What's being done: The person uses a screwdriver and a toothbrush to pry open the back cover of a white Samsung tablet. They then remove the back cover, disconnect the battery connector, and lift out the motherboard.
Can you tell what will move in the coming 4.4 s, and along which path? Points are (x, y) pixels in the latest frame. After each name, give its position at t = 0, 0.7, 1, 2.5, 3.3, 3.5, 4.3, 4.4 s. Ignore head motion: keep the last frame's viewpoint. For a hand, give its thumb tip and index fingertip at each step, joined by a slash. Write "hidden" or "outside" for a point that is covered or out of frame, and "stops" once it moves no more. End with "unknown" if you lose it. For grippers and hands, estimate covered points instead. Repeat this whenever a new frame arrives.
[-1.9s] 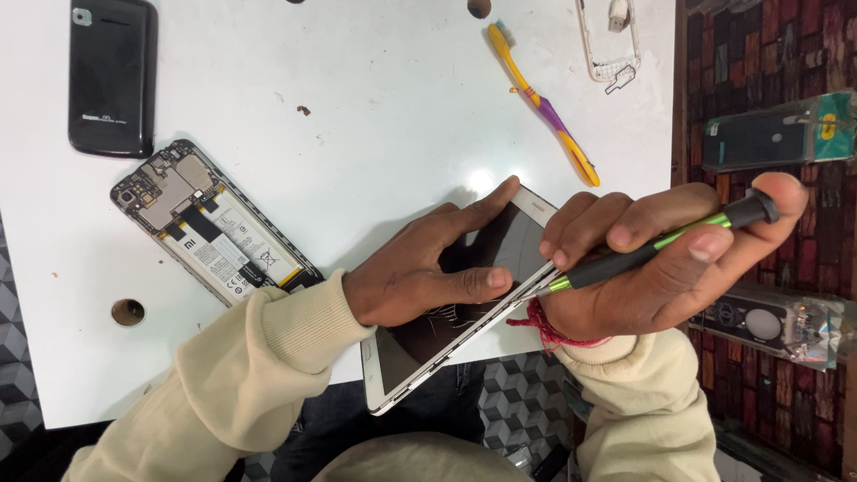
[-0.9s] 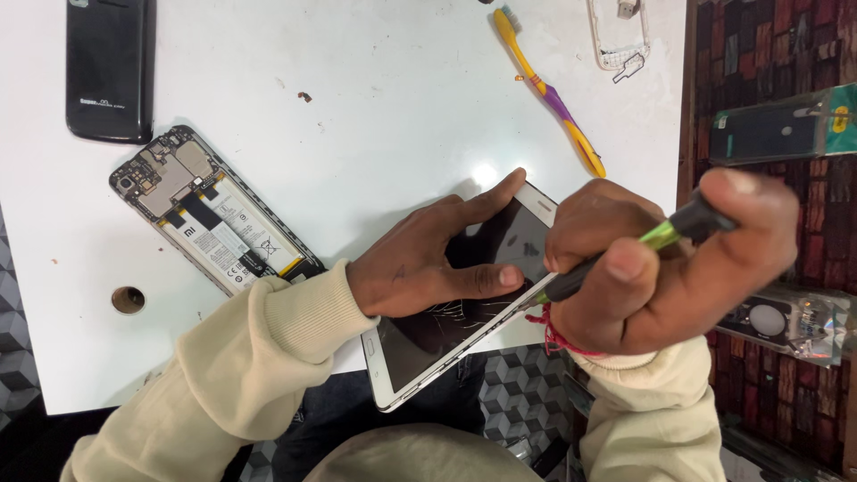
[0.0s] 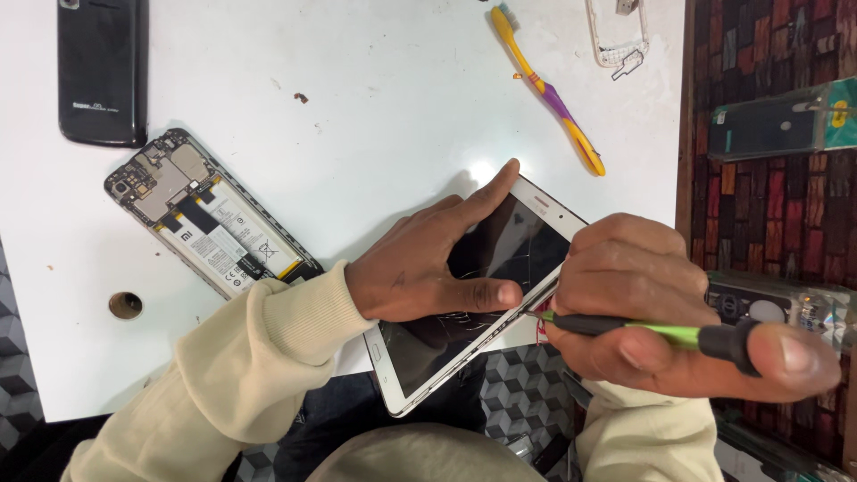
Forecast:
white Samsung tablet: (474, 295) (474, 297) (474, 293) (449, 310) (446, 299) (432, 288) (409, 260) (407, 263)
green and black screwdriver: (640, 331) (637, 303) (631, 233) (613, 236) (669, 277) (674, 180) (468, 164) (476, 164)
left hand: (510, 300)/(499, 169) (519, 328)/(513, 171) (515, 285)/(509, 160) (506, 319)/(513, 185) (482, 284)/(495, 180) (446, 257)/(476, 145) (407, 211)/(430, 106) (404, 216)/(432, 112)
right hand: (575, 305)/(580, 308) (639, 305)/(709, 268) (654, 230)/(709, 166) (568, 212)/(686, 155) (688, 270)/(731, 230) (671, 168)/(651, 142) (427, 194)/(436, 117) (432, 176)/(446, 125)

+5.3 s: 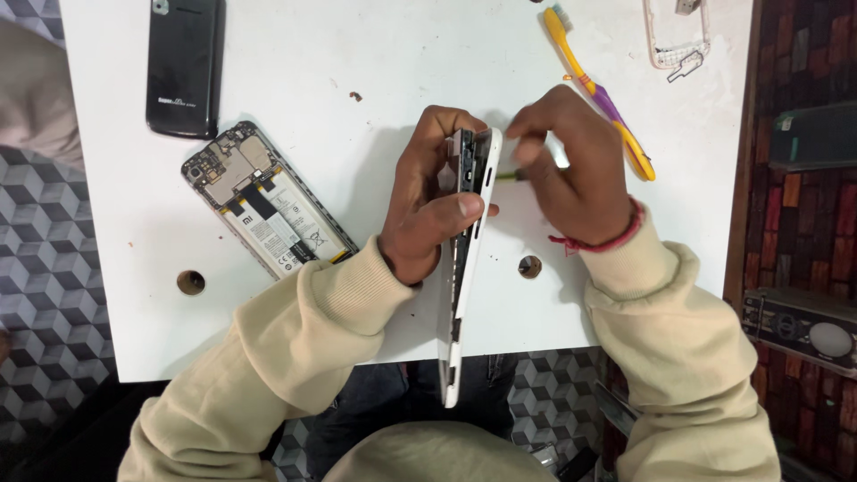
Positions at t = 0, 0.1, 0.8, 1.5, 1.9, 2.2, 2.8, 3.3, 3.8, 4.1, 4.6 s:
white Samsung tablet: (463, 265) (465, 260) (447, 232) (455, 232) (455, 226) (459, 222) (458, 221) (456, 220) (461, 218) (465, 217) (472, 214)
green and black screwdriver: (513, 175) (526, 201) (615, 379) (530, 400) (506, 396) (520, 394) (567, 398) (534, 388) (569, 386) (562, 388) (573, 383)
left hand: (479, 199)/(479, 140) (471, 198)/(472, 137) (444, 167)/(415, 130) (448, 165)/(408, 131) (447, 165)/(408, 132) (442, 170)/(404, 127) (436, 176)/(387, 110) (431, 181)/(372, 113) (434, 187)/(377, 113) (434, 186)/(379, 120) (434, 198)/(375, 113)
right hand: (501, 160)/(514, 142) (482, 208)/(496, 181) (669, 400)/(607, 331) (521, 387)/(530, 421) (494, 403)/(482, 437) (506, 388)/(506, 414) (565, 445)/(581, 407) (503, 420)/(529, 392) (571, 400)/(586, 370) (537, 416)/(559, 384) (543, 407)/(570, 374)

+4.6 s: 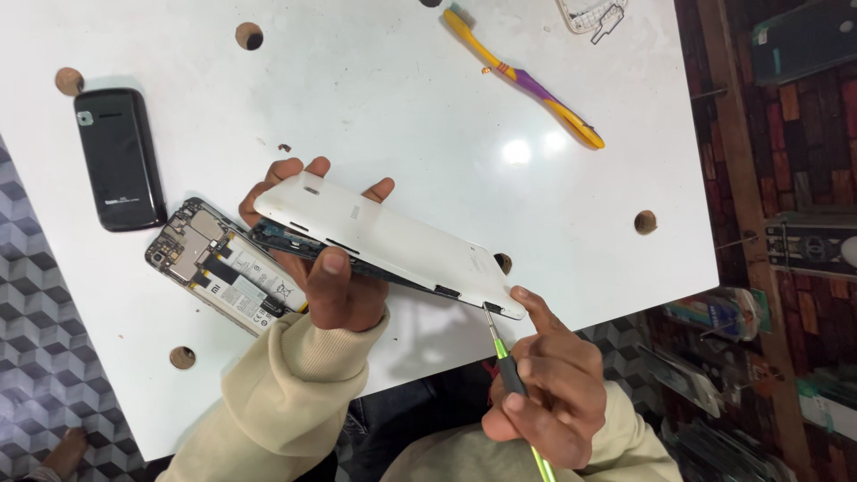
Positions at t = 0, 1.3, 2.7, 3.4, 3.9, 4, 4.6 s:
white Samsung tablet: (391, 248) (390, 311) (404, 316) (415, 326) (418, 326) (413, 323) (402, 311)
green and black screwdriver: (520, 402) (500, 267) (417, 301) (363, 372) (376, 405) (400, 434) (431, 435)
left hand: (337, 248)/(270, 175) (394, 249)/(390, 188) (424, 259)/(398, 198) (440, 271)/(409, 202) (447, 278)/(417, 200) (434, 277)/(414, 202) (393, 264)/(394, 194)
right hand: (494, 433)/(512, 394) (541, 299)/(502, 189) (421, 333)/(437, 217) (388, 391)/(348, 302) (390, 409)/(358, 350) (396, 461)/(373, 424) (407, 455)/(396, 413)

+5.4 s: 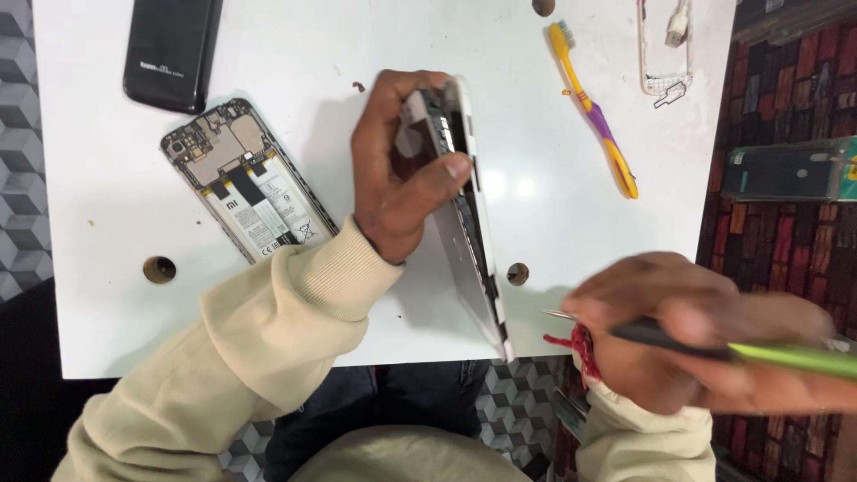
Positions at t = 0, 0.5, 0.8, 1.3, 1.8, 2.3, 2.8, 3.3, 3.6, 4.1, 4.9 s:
white Samsung tablet: (466, 221) (438, 186) (420, 182) (402, 181) (393, 199) (422, 228) (440, 238) (447, 220) (455, 207) (462, 210) (465, 202)
green and black screwdriver: (710, 348) (637, 342) (621, 332) (568, 390) (629, 373) (510, 219) (491, 198) (518, 191) (540, 158) (591, 101) (619, 149)
yellow and purple toothbrush: (593, 112) (593, 112) (593, 112) (593, 112) (593, 112) (593, 112) (593, 112) (593, 112) (593, 112) (565, 82) (578, 107)
left hand: (459, 160)/(441, 103) (392, 100)/(368, 64) (353, 100)/(351, 58) (302, 100)/(355, 56) (292, 100)/(379, 50) (370, 136)/(448, 77) (434, 185)/(462, 112) (417, 120)/(476, 112) (425, 76)/(464, 102) (455, 108)/(448, 99) (422, 76)/(428, 106)
right hand: (701, 381)/(755, 329) (644, 344)/(739, 377) (626, 337)/(712, 358) (548, 343)/(613, 379) (641, 394)/(613, 358) (489, 233)/(485, 204) (467, 200)/(458, 172) (483, 185)/(475, 163) (512, 152)/(511, 146) (578, 95)/(590, 101) (628, 104)/(621, 99)

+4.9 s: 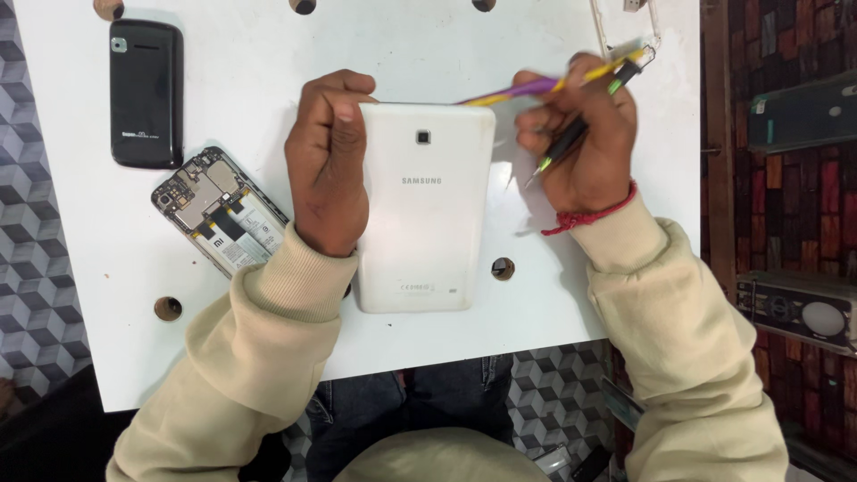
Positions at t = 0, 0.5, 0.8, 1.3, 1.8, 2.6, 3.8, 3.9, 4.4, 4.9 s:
white Samsung tablet: (420, 209) (416, 199) (401, 174) (393, 185) (377, 204) (375, 205) (378, 201) (377, 200) (367, 220) (387, 208)
green and black screwdriver: (581, 123) (555, 144) (518, 174) (508, 200) (477, 217) (542, 215) (577, 250) (574, 240) (532, 243) (559, 224)
yellow and purple toothbrush: (542, 86) (511, 119) (469, 70) (453, 58) (412, 84) (405, 85) (424, 95) (416, 89) (382, 132) (432, 102)
left hand: (345, 99)/(369, 123) (332, 101)/(361, 119) (290, 89)/(328, 97) (258, 86)/(321, 111) (262, 89)/(331, 132) (245, 84)/(323, 128) (233, 93)/(302, 124) (222, 96)/(293, 128) (232, 102)/(303, 137) (260, 95)/(320, 140)
right hand: (581, 75)/(573, 72) (529, 116)/(527, 115) (483, 158)/(458, 147) (514, 172)/(471, 189) (448, 247)/(460, 212) (544, 232)/(535, 206) (533, 264)/(548, 240) (535, 251)/(548, 226) (519, 275)/(515, 244) (546, 248)/(537, 222)

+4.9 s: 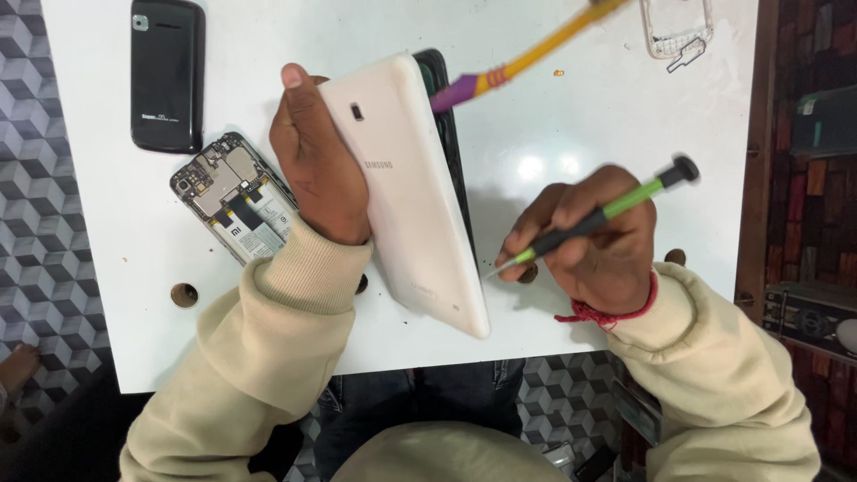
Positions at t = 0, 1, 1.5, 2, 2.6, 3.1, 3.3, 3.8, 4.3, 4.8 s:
white Samsung tablet: (408, 198) (457, 154) (518, 185) (484, 150) (512, 193) (500, 197) (495, 199) stops
green and black screwdriver: (589, 222) (607, 75) (680, 186) (573, 70) (540, 129) (730, 129) (725, 146) (725, 179) (724, 196) (679, 228)
yellow and purple toothbrush: (463, 88) (483, 8) (415, 135) (361, 144) (396, 242) (401, 240) (397, 238) (399, 243) (399, 245) (403, 262)
left hand: (285, 76)/(343, 125) (342, 112)/(353, 68) (443, 179)/(423, 138) (399, 162)/(375, 151) (445, 201)/(420, 205) (433, 201)/(442, 197) (431, 200)/(442, 194) (433, 204)/(441, 200) (434, 206)/(442, 199) (440, 220)/(448, 209)
right hand: (573, 247)/(565, 219) (584, 123)/(564, 136) (680, 158)/(671, 122) (622, 119)/(597, 75) (544, 144)/(530, 110) (720, 149)/(774, 51) (700, 175)/outside (674, 211)/outside (679, 215)/outside (627, 226)/(677, 191)

